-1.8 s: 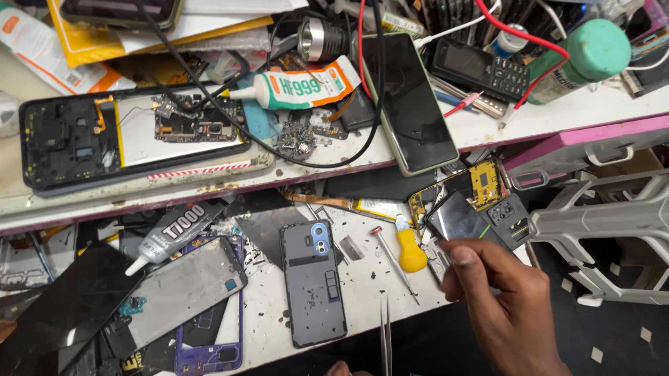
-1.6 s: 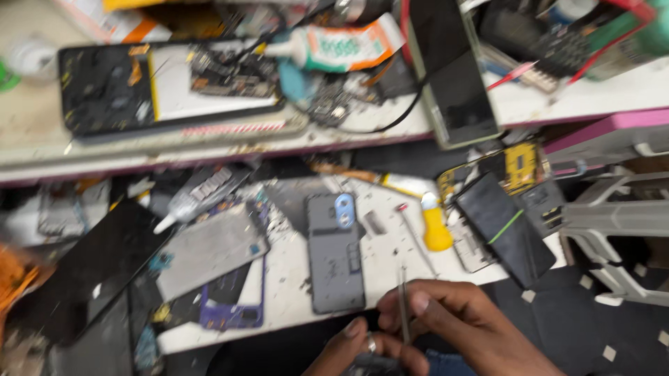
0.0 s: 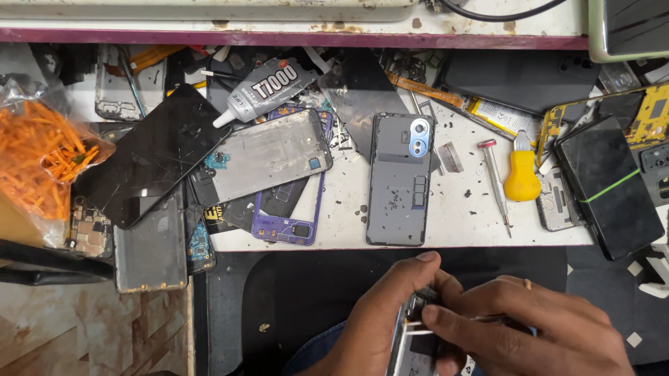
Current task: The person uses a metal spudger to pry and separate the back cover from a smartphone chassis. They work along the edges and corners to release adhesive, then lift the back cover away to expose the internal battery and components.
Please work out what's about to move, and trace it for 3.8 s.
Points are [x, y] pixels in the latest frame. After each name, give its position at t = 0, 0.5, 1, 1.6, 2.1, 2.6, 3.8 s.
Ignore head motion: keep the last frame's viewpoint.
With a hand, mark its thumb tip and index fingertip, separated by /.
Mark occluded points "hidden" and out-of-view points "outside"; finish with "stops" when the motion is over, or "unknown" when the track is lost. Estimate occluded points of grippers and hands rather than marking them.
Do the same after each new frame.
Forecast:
opened blue-edged smartphone with exposed battery: [418, 350] [416, 356] [419, 359] [427, 369] outside [431, 374] [430, 368]
metal tweezers: [465, 323] [460, 334] [468, 333] [434, 353] [450, 367] [447, 359] [450, 370]
left hand: [440, 321]/[446, 274] [420, 272]/[443, 302] [419, 267]/[449, 300] [426, 270]/[451, 315] [442, 287]/[470, 331] [431, 273]/[467, 316] [424, 263]/[457, 302]
right hand: [454, 341]/[440, 316] [433, 354]/[423, 324] [441, 350]/[433, 319] [453, 375]/[450, 330] [473, 373]/[467, 352] [467, 373]/[455, 334] outside/[450, 349]

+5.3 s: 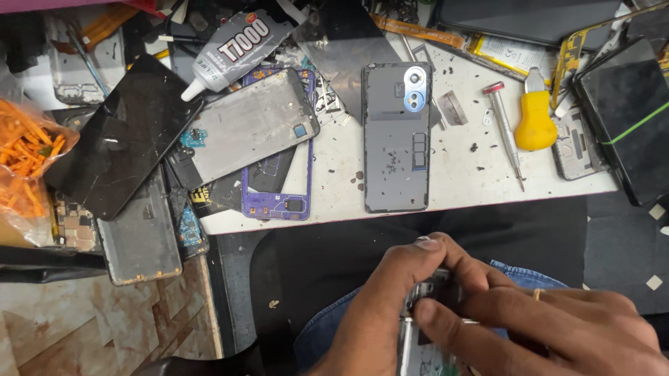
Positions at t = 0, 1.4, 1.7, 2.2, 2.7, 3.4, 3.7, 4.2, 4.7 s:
opened blue-edged smartphone with exposed battery: [426, 350] [430, 353] [429, 350] [408, 325] [408, 328] [396, 319] [394, 325] [454, 306] hidden
metal tweezers: hidden hidden hidden hidden hidden hidden [500, 266] [524, 289] [527, 260]
left hand: [425, 240]/[471, 294] [429, 239]/[496, 281] [426, 240]/[479, 288] [415, 226]/[441, 277] [410, 197]/[440, 274] [397, 184]/[422, 260] [418, 200]/[447, 264] [528, 303]/[498, 337] [503, 274]/[495, 322]
right hand: [464, 355]/[458, 326] [461, 359]/[448, 330] [457, 361]/[447, 332] [469, 375]/[465, 363] [550, 274]/[549, 262] [539, 251]/[545, 238] [538, 240]/[535, 229] [557, 281]/[592, 276] [614, 207]/[624, 236]

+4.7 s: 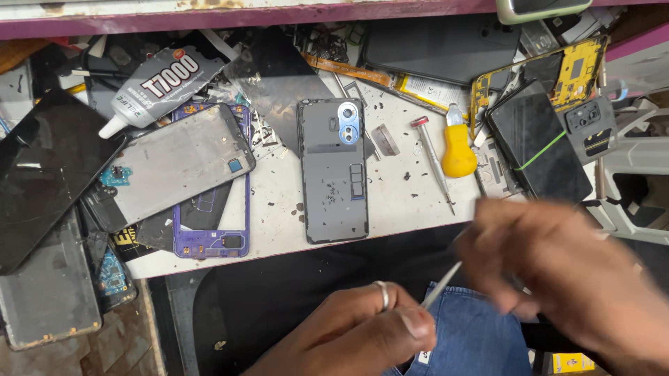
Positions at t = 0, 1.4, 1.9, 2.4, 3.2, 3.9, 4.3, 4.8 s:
opened blue-edged smartphone with exposed battery: hidden [396, 363] [401, 357] [363, 352] [300, 344] [309, 318] [317, 318] [327, 326]
metal tweezers: [437, 290] [458, 309] [461, 312] [478, 282] [495, 250] [468, 336] [396, 358] [370, 352]
left hand: [415, 308]/[416, 355] [409, 317]/[434, 368] [396, 313]/[431, 363] unknown
right hand: [505, 230]/[517, 255] [515, 224]/[510, 247] [493, 272]/[485, 269] [522, 185]/[526, 168] [483, 167]/[439, 181] [415, 305]/[420, 306] outside/[351, 349] outside/[332, 360]

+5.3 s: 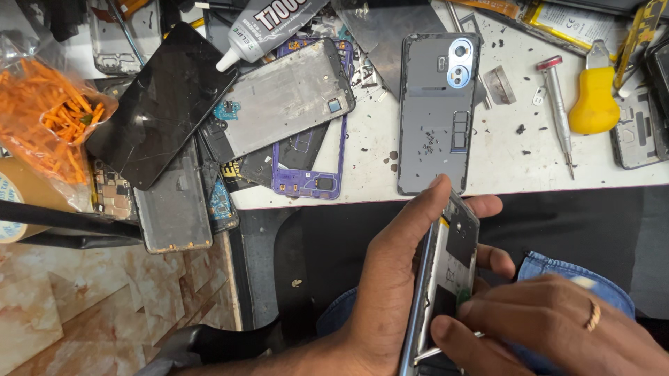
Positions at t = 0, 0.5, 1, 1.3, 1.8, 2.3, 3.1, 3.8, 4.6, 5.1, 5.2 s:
metal tweezers: [476, 336] [443, 362] [450, 361] [479, 358] [467, 357] [465, 352] [472, 350] [475, 351] [480, 350] [479, 338] [481, 338]
left hand: [424, 180]/[493, 214] [433, 186]/[484, 220] [428, 185]/[470, 213] [426, 183]/[467, 209] [420, 180]/[470, 209] [422, 179]/[471, 206] [421, 181]/[468, 198] stops
right hand: [452, 358]/[441, 336] [476, 373]/[466, 337] outside/[467, 339] [481, 373]/[464, 330] [478, 370]/[472, 335] [486, 365]/[472, 329] [486, 364]/[474, 330] [489, 365]/[476, 330] [491, 367]/[489, 338] [488, 356]/[484, 327] [491, 351]/[483, 319]

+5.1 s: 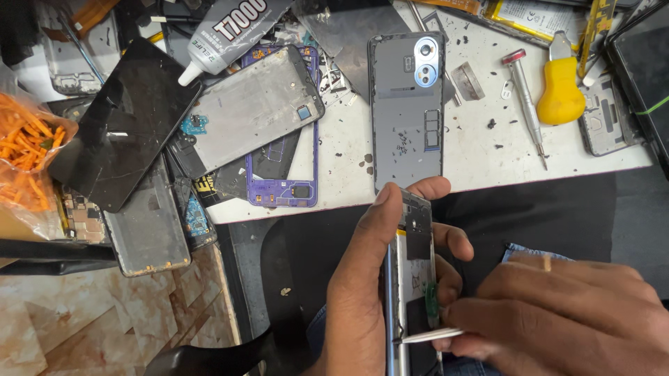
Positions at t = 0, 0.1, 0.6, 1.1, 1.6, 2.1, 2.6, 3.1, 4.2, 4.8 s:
metal tweezers: [458, 332] [461, 332] [466, 330] [471, 328] [476, 331] [451, 361] [447, 350] [452, 347] [467, 348] [473, 338]
left hand: [383, 186]/[440, 193] [384, 188]/[442, 193] [399, 191]/[453, 201] [404, 194]/[458, 204] [401, 193]/[456, 203] [400, 190]/[446, 202] [391, 193]/[432, 198] [395, 184]/[436, 192] [401, 184]/[438, 187] [409, 186]/[434, 188]
right hand: [467, 350]/[463, 320] [470, 344]/[462, 312] [476, 340]/[468, 308] [487, 338]/[473, 303] [489, 344]/[471, 308] [481, 372]/[450, 334] [474, 368]/[447, 328] [461, 354]/[445, 332] [464, 351]/[449, 345] [466, 349]/[452, 338]

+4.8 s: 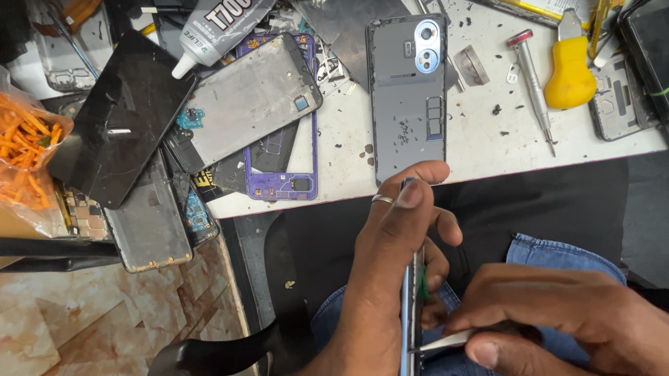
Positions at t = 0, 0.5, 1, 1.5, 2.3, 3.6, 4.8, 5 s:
opened blue-edged smartphone with exposed battery: [413, 284] [411, 281] [415, 286] [416, 286] [416, 291] [417, 285] [460, 320] [463, 322]
metal tweezers: [481, 334] [482, 334] [487, 328] [483, 328] [481, 331] [459, 343] [457, 301] [457, 305]
left hand: [411, 181]/[440, 180] [400, 179]/[441, 178] [411, 182]/[444, 183] [412, 182]/[443, 180] [414, 188]/[445, 182] [396, 184]/[456, 178] [421, 214]/[525, 248] [423, 216]/[530, 254]
right hand: [474, 346]/[459, 334] [474, 342]/[462, 329] [479, 347]/[472, 317] [476, 340]/[463, 326] [475, 346]/[452, 329] [477, 345]/[457, 312] [497, 350]/[469, 297] [506, 351]/[465, 298]

